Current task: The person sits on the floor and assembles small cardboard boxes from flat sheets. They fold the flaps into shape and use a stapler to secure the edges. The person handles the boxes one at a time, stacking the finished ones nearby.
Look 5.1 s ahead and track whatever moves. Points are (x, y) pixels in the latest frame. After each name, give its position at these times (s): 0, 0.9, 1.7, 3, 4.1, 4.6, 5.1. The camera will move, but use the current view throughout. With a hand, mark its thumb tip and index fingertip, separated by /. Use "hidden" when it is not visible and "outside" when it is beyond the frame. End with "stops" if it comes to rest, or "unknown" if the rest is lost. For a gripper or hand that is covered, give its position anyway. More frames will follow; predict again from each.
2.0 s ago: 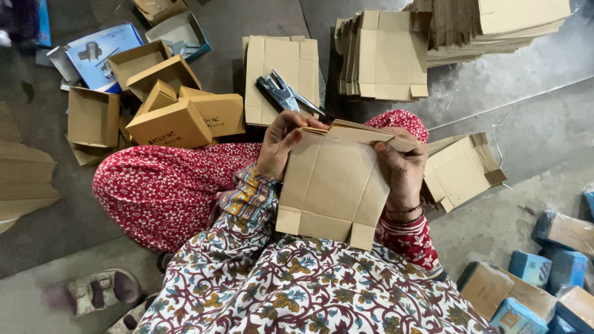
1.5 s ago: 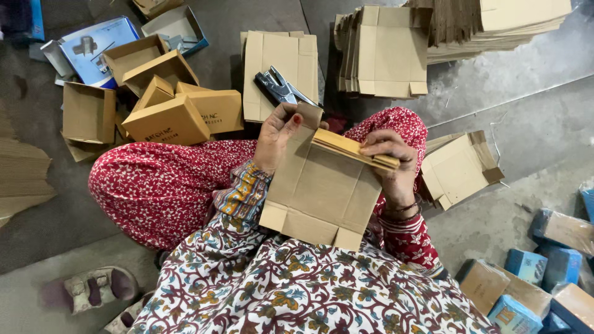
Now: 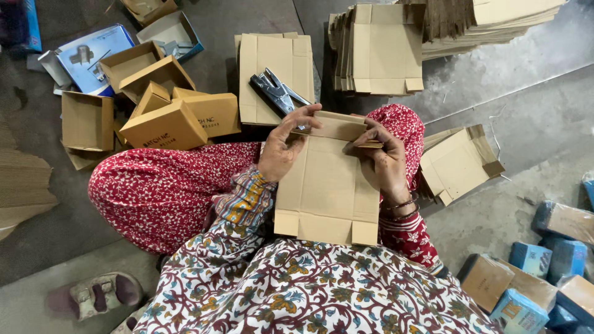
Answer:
bunch of flat brown cardboard box blanks: (329, 180) (357, 153) (446, 167) (457, 164) stops
bunch of flat brown cardboard box blanks: (515, 9) hidden hidden outside (347, 137) (333, 190) (340, 191)
left hand: (305, 142)/(319, 133) (299, 127)/(300, 94) (291, 143)/(297, 130) (290, 150)/(295, 142) (319, 150)/(315, 133) (306, 147)/(318, 136) (322, 147)/(336, 131)
right hand: (367, 150)/(357, 143) (389, 167)/(426, 132) (448, 178)/(489, 174) (506, 36)/(523, 9) (378, 134)/(388, 106) (370, 169)/(368, 135) (394, 147)/(381, 135)

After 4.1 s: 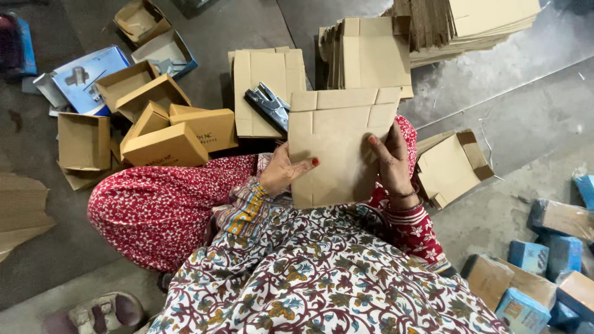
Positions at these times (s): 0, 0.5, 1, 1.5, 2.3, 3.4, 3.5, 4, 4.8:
bunch of flat brown cardboard box blanks: (340, 147) (331, 199) (339, 201) (348, 184) (344, 141) (327, 178) (326, 178) (327, 187) (314, 120)
left hand: (313, 160)/(308, 143) (300, 157)/(311, 147) (316, 157)/(329, 141) (325, 172)/(327, 156) (310, 140)/(304, 114) (301, 139)/(291, 127) (300, 137)/(291, 126) (301, 147)/(288, 160) (278, 119)/(274, 111)
right hand: (370, 141)/(378, 114) (364, 176)/(361, 143) (387, 154)/(373, 142) (391, 143)/(395, 131) (368, 146)/(387, 121) (368, 143)/(365, 129) (371, 150)/(366, 139) (366, 145)/(366, 137) (352, 160)/(356, 135)

